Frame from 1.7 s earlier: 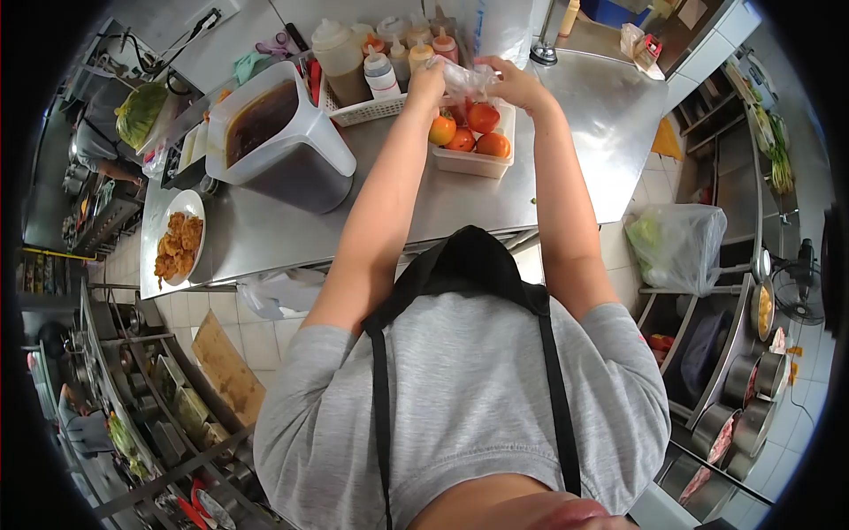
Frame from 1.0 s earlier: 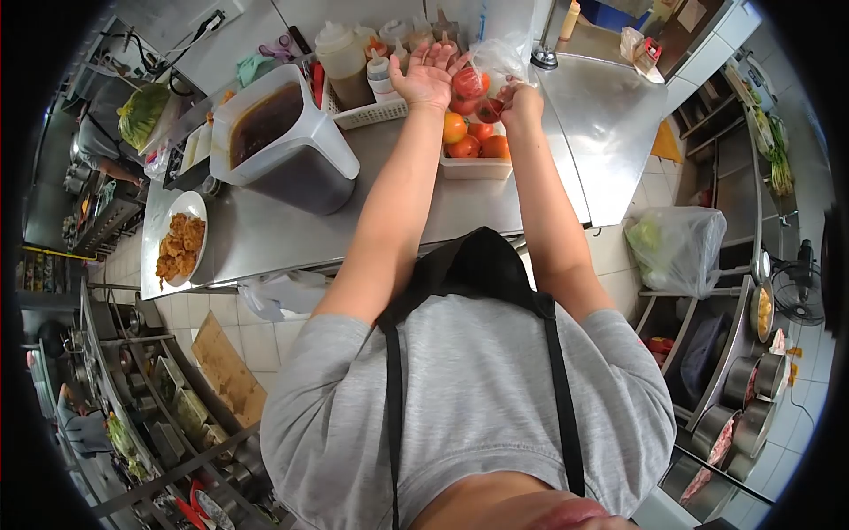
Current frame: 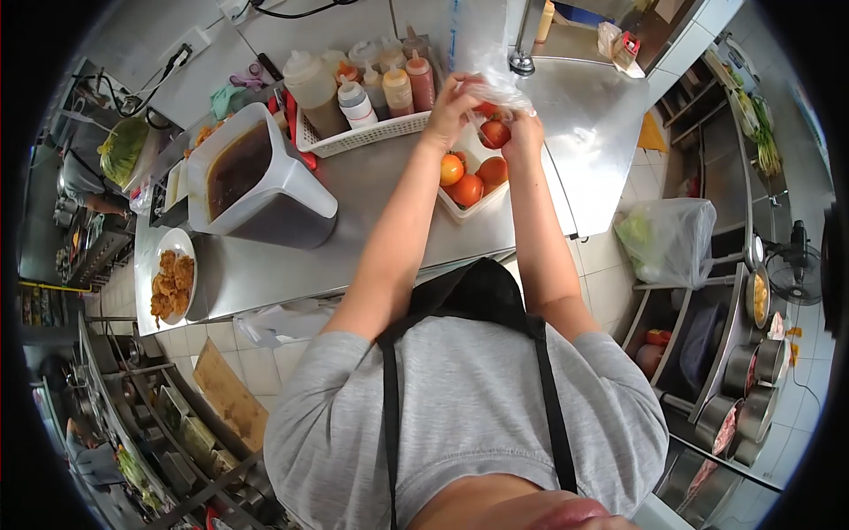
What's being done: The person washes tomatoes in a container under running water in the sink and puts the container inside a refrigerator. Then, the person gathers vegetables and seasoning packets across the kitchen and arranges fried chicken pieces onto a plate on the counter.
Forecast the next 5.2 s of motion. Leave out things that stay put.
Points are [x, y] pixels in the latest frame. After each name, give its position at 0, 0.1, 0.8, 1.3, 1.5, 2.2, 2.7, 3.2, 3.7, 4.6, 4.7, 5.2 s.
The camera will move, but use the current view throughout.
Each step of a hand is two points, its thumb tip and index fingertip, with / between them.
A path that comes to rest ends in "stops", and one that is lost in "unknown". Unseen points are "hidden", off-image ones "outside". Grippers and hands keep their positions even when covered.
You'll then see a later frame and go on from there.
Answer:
clear plastic container of tomatoes: [474, 182] [474, 182] [474, 182] [474, 182] [474, 182] [464, 177] [491, 198] [649, 276] [695, 219] [686, 144] [687, 144] [703, 135]
small clear plastic bag: [495, 95] [495, 97] [477, 124] [456, 126] [455, 109] [573, 166] [572, 249] [694, 306] [712, 290] hidden hidden hidden
small red tomato: hidden hidden hidden hidden hidden hidden [496, 190] [700, 292] [727, 284] hidden hidden hidden
large translucent trash bag: [666, 241] [666, 241] [666, 241] [666, 241] [666, 241] [666, 241] [666, 241] [666, 241] [666, 241] [694, 229] stops
large red tomato: hidden hidden hidden hidden hidden [467, 146] [496, 169] [670, 264] [703, 204] [687, 136] [687, 136] [705, 131]
left hand: [478, 97]/[476, 75] [468, 93]/[472, 76] [464, 109]/[466, 109] [451, 173]/[425, 149] [458, 137]/[443, 132] [465, 197]/[464, 203] [480, 236]/[492, 227] [627, 298]/[630, 293] [686, 234]/[683, 235] [687, 147]/[684, 152] [688, 146]/[684, 152] [703, 137]/[704, 140]
right hand: [511, 103]/[509, 90] [511, 104]/[509, 91] [505, 85]/[499, 83] [462, 96]/[449, 91] [462, 84]/[446, 76] [610, 151]/[608, 124] [578, 253]/[566, 237] [690, 306]/[704, 284] [726, 294]/[727, 286] [696, 259]/[703, 274] stops

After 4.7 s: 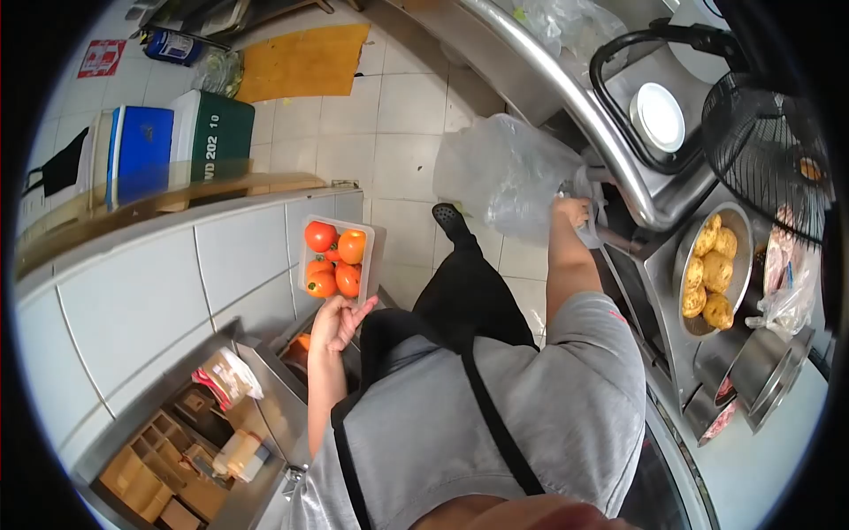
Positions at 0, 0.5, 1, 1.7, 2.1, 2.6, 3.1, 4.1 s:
clear plastic container of tomatoes: [338, 260] [307, 183] [249, 85] outside outside outside outside outside
large translucent trash bag: [511, 178] [506, 177] [499, 174] [500, 73] hidden hidden hidden [537, 186]
crumpled clear plastic bag: [573, 26] [573, 26] [573, 26] [573, 26] [574, 32] [496, 14] [526, 21] [581, 365]
green lettuce leaf: hidden [520, 16] [520, 16] [520, 16] [520, 16] [525, 9] [531, 2] [600, 283]
large red tomato: [320, 236] [293, 155] [227, 60] outside outside outside outside outside
left hand: [348, 300]/[358, 288] [316, 224]/[323, 222] [249, 128]/[269, 119] outside outside outside outside [513, 167]/[521, 184]
right hand: [558, 199]/[590, 202] [560, 204]/[581, 201] [578, 191]/[590, 191] [535, 65]/[546, 91] [575, 15]/[613, 25] [498, 3]/[502, 6] [544, 7]/[550, 4] [597, 288]/[596, 312]

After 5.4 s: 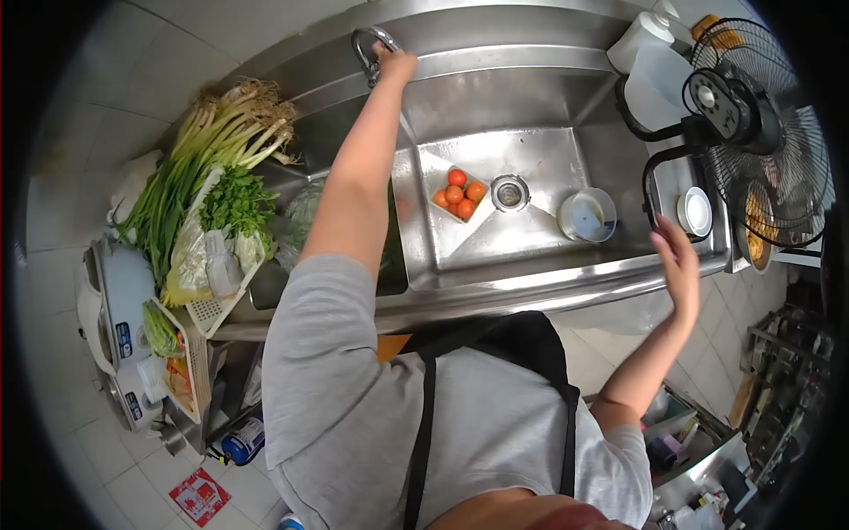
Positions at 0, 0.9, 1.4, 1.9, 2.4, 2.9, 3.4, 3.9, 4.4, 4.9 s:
chrome faucet: [371, 50] [376, 75] stops
left hand: [411, 49]/[387, 38] [462, 174]/[457, 176] [465, 164]/[457, 163] [462, 168]/[458, 171] [445, 147]/[453, 144] [445, 125]/[450, 126] [447, 137]/[459, 142] [462, 173]/[448, 167] [449, 167]/[456, 170] [463, 163]/[456, 154]
right hand: [658, 234]/[661, 216] [455, 154]/[446, 150] [453, 149]/[445, 146] [455, 152]/[451, 148] [438, 127]/[430, 130] [435, 132]/[428, 134] [445, 129]/[437, 131] [447, 140]/[439, 137] [446, 136]/[440, 137] [457, 166]/[457, 164]

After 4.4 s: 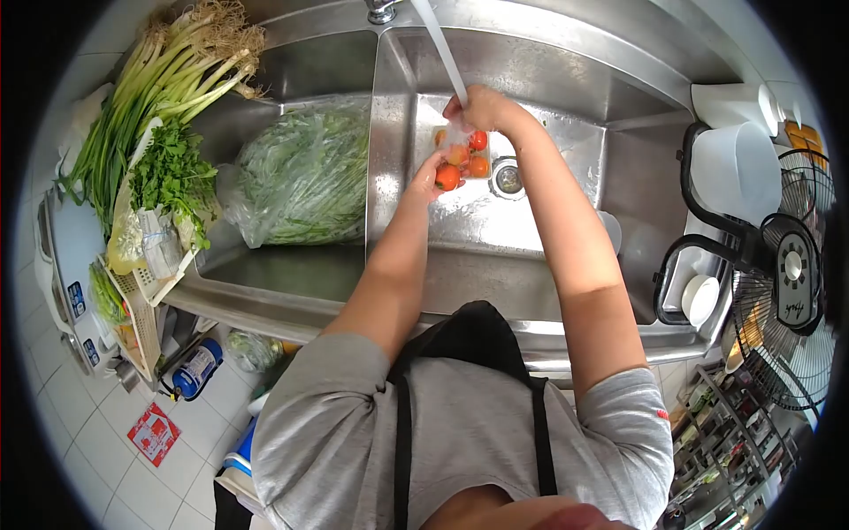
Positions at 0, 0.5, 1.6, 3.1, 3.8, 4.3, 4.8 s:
clear plastic container of tomatoes: [463, 154] [463, 154] [463, 154] [463, 154] [466, 173] stops
left hand: [450, 146]/[459, 147] [471, 149]/[464, 132] [463, 138]/[469, 134] [462, 163]/[451, 142] [455, 166]/[460, 161] [466, 145]/[468, 147] [463, 133]/[470, 133]
right hand: [459, 116]/[450, 112] [461, 145]/[461, 140] [465, 123]/[449, 118] [465, 125]/[456, 116] [467, 162]/[468, 142] [470, 137]/[463, 135] [457, 120]/[447, 118]

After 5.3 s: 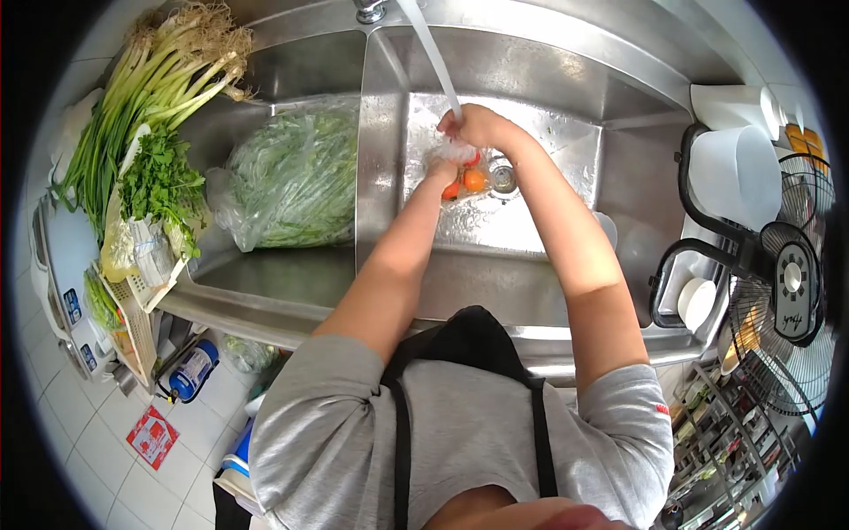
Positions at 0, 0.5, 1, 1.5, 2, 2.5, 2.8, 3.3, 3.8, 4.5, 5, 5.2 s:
clear plastic container of tomatoes: [460, 175] [460, 175] [460, 175] [460, 175] [460, 175] [460, 175] [460, 175] [465, 175] [471, 181] [595, 161] [532, 157] [459, 131]
left hand: [460, 157]/[452, 152] [461, 138]/[462, 143] [469, 166]/[454, 149] [473, 181]/[460, 156] [474, 141]/[468, 135] [443, 134]/[460, 141] [459, 143]/[466, 145] [444, 170]/[434, 159] [476, 167]/[462, 157] [607, 173]/[603, 150] [523, 60]/[523, 58] [481, 79]/[454, 73]
right hand: [455, 131]/[442, 127] [462, 137]/[449, 132] [464, 133]/[452, 128] [463, 133]/[451, 128] [464, 124]/[454, 118] [452, 120]/[440, 117] [456, 140]/[444, 134] [473, 151]/[469, 144] [479, 191]/[483, 189] [549, 162]/[564, 159] [527, 107]/[549, 101] [497, 132]/[507, 135]

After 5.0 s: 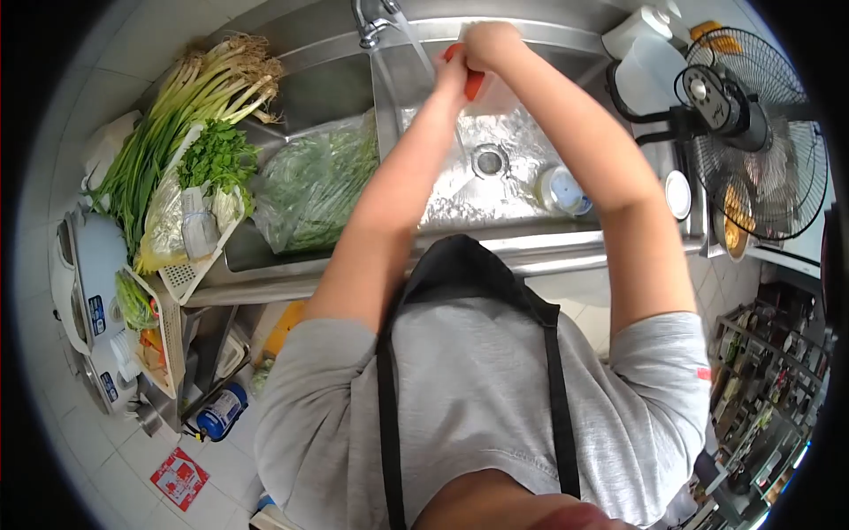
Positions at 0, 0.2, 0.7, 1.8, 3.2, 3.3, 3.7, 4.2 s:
clear plastic container of tomatoes: [486, 82] [443, 94] [433, 89] [431, 91] [421, 82] [422, 82] [423, 82] [430, 75]
left hand: [468, 40]/[469, 42] [449, 61]/[431, 65] [451, 58]/[430, 62] [413, 107]/[403, 92] [411, 104]/[393, 88] [410, 102]/[387, 87] [413, 103]/[390, 87] [449, 90]/[402, 66]
right hand: [474, 56]/[486, 52] [467, 93]/[474, 97] [456, 90]/[458, 92] [421, 73]/[404, 68] [402, 49]/[405, 48] [404, 61]/[406, 55] [398, 42]/[404, 49] [459, 62]/[473, 65]

